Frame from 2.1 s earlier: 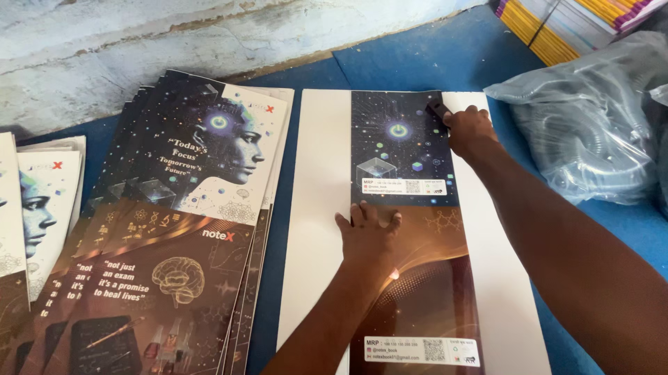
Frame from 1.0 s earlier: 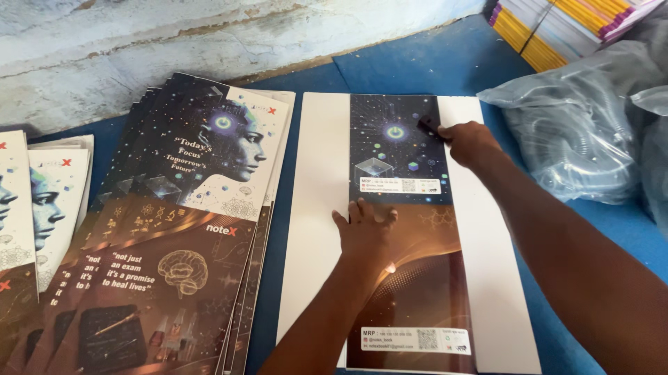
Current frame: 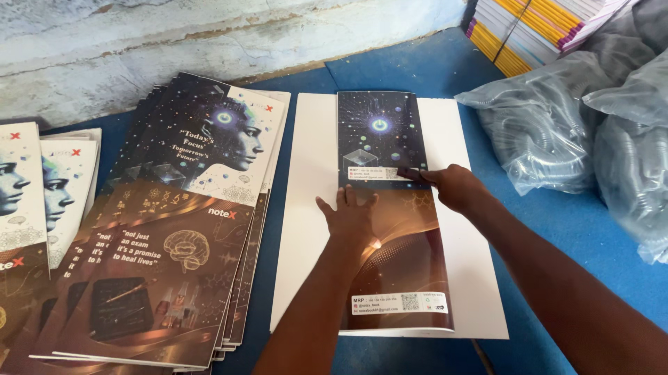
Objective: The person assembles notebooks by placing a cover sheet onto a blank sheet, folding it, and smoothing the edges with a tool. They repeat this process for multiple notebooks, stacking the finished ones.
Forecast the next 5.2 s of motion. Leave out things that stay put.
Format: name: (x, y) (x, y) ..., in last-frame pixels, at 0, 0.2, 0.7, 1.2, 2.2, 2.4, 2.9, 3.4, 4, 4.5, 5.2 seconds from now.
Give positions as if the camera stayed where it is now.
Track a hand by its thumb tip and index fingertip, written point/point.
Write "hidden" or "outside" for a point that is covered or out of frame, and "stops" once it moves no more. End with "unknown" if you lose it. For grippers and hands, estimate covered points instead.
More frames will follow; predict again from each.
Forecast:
dark brown creasing bar: (413, 175) (419, 189) (440, 229) (452, 269) (464, 349) (466, 365) (467, 369) (533, 303) (551, 284) (595, 312) (595, 312)
left hand: (377, 251)/(375, 195) (376, 249)/(373, 194) (375, 248)/(372, 193) (374, 245)/(371, 193) (374, 250)/(370, 195) (374, 250)/(370, 195) (375, 248)/(371, 193) (372, 249)/(370, 194) (374, 250)/(370, 195) (368, 236)/(364, 201) (374, 236)/(373, 194)
right hand: (439, 183)/(422, 171) (441, 195)/(421, 181) (444, 221)/(423, 209) (441, 245)/(425, 237) (444, 298)/(430, 290) (447, 314)/(429, 303) (461, 333)/(435, 315) (478, 271)/(474, 249) (501, 273)/(511, 254) (459, 248)/(468, 237) (434, 262)/(430, 251)

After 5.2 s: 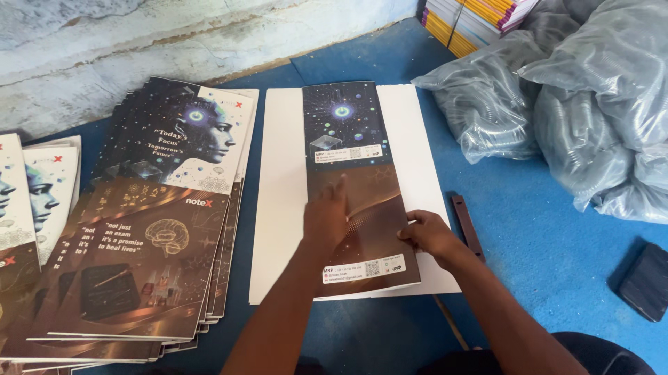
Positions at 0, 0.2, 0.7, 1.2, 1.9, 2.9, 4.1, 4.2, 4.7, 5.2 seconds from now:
printed notebook cover sheet: (352, 173) (350, 169) (332, 163) (301, 152) (202, 175) (170, 195) (185, 187) stops
printed notebook cover sheet: (284, 180) (284, 180) (284, 180) (284, 180) (284, 180) (284, 180) (356, 180) stops
left hand: (345, 215)/(341, 177) (371, 188)/(352, 173) (374, 186)/(354, 167) (301, 171)/(294, 151) (168, 187)/(178, 179) (160, 242)/(133, 222) (272, 233)/(263, 229) (274, 235)/(266, 229) (277, 239)/(270, 223) (272, 234)/(264, 228)
right hand: (399, 233)/(397, 224) (393, 230)/(393, 223) (369, 233)/(365, 222) (372, 247)/(379, 229) (399, 246)/(402, 228) (421, 238)/(449, 232) (435, 225)/(461, 218) (436, 225)/(461, 220) (441, 228)/(468, 220) (440, 228)/(468, 219)

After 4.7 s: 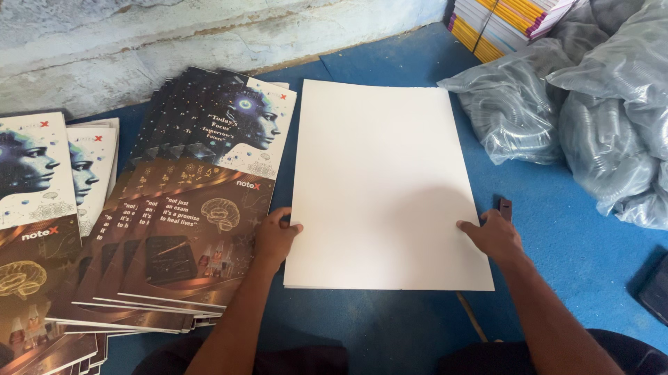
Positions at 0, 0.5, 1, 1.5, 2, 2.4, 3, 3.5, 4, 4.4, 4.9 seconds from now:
printed notebook cover sheet: (381, 176) (380, 178) (383, 174) (388, 177) (383, 181) (381, 184) (399, 182) (423, 177) (417, 179) (411, 180) (413, 169)
left hand: (301, 227)/(294, 212) (296, 223)/(288, 216) (291, 211)/(292, 210) (298, 217)/(298, 216) (295, 224)/(289, 207) (292, 223)/(289, 211) (315, 219)/(307, 203) (339, 215)/(330, 200) (340, 215)/(332, 203) (339, 214)/(345, 195) (353, 186)/(357, 198)
right hand: (459, 226)/(485, 220) (459, 226)/(485, 220) (469, 214)/(481, 221) (476, 210)/(482, 213) (469, 212)/(477, 214) (463, 216)/(478, 218) (487, 190)/(491, 197) (509, 184)/(511, 186) (455, 186)/(473, 181) (416, 202)/(443, 193) (379, 213)/(404, 203)

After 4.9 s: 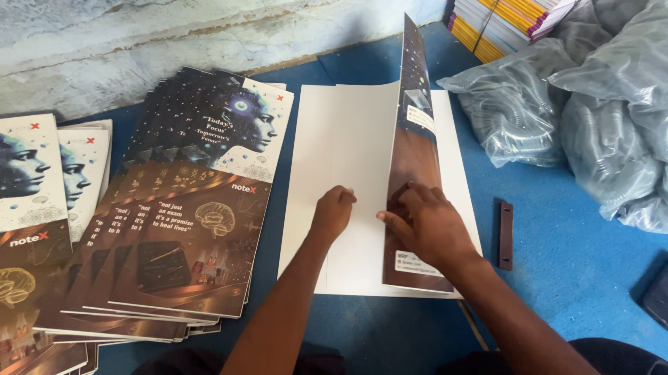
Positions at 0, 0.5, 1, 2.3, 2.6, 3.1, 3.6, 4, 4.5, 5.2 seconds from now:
printed notebook cover sheet: (412, 172) (394, 164) (387, 162) (375, 174) stops
left hand: (351, 189)/(355, 201) (365, 185)/(359, 196) (355, 186)/(349, 194) (341, 198)/(319, 186) (341, 198)/(318, 185) (340, 199)/(319, 186) (336, 198)/(321, 185) (335, 196)/(335, 180) (349, 201)/(346, 183) (364, 214)/(359, 175)
right hand: (379, 218)/(403, 208) (356, 235)/(373, 218) (392, 179)/(392, 165) (379, 185)/(404, 153) (378, 186)/(402, 153) (376, 187)/(400, 155) (376, 190)/(397, 158) (376, 193)/(396, 163) (376, 196)/(394, 169) (372, 197)/(390, 169)

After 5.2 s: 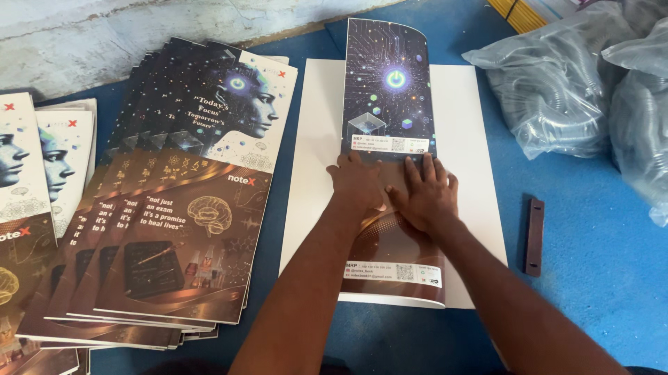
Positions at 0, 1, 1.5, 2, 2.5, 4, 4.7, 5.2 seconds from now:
dark brown creasing bar: (534, 236) (534, 236) (547, 245) (495, 179) (411, 182) (399, 96) (405, 63) (401, 55)
right hand: (389, 189)/(410, 159) (501, 205)/(511, 191) (528, 243)/(540, 244) (489, 194)/(492, 170) (441, 189)/(417, 177) (434, 128)/(416, 114) (430, 97)/(421, 91) (424, 89)/(420, 83)

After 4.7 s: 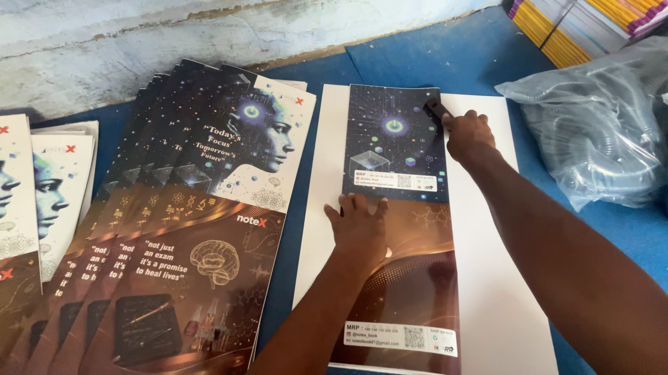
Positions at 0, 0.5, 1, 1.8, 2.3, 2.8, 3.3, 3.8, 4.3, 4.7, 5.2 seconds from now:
dark brown creasing bar: (438, 111) (435, 103) (434, 111) (429, 162) (427, 174) (426, 202) (427, 221) (427, 229) (431, 228) (429, 229) (430, 247)
printed notebook cover sheet: (400, 206) (396, 204) (396, 205) (397, 202) (397, 194) stops
left hand: (385, 252)/(382, 199) (384, 251)/(380, 199) (383, 252)/(379, 198) (384, 248)/(380, 194) (386, 238)/(379, 188) (384, 236)/(378, 186) (384, 235)/(377, 185) (384, 234)/(373, 190) (375, 249)/(364, 201) (366, 254)/(364, 202) (366, 250)/(363, 201)
right hand: (453, 129)/(443, 121) (446, 119)/(441, 111) (452, 129)/(441, 120) (453, 171)/(435, 158) (462, 186)/(435, 170) (463, 212)/(437, 194) (461, 234)/(439, 214) (463, 238)/(438, 220) (465, 238)/(441, 219) (465, 242)/(440, 221) (465, 259)/(441, 240)

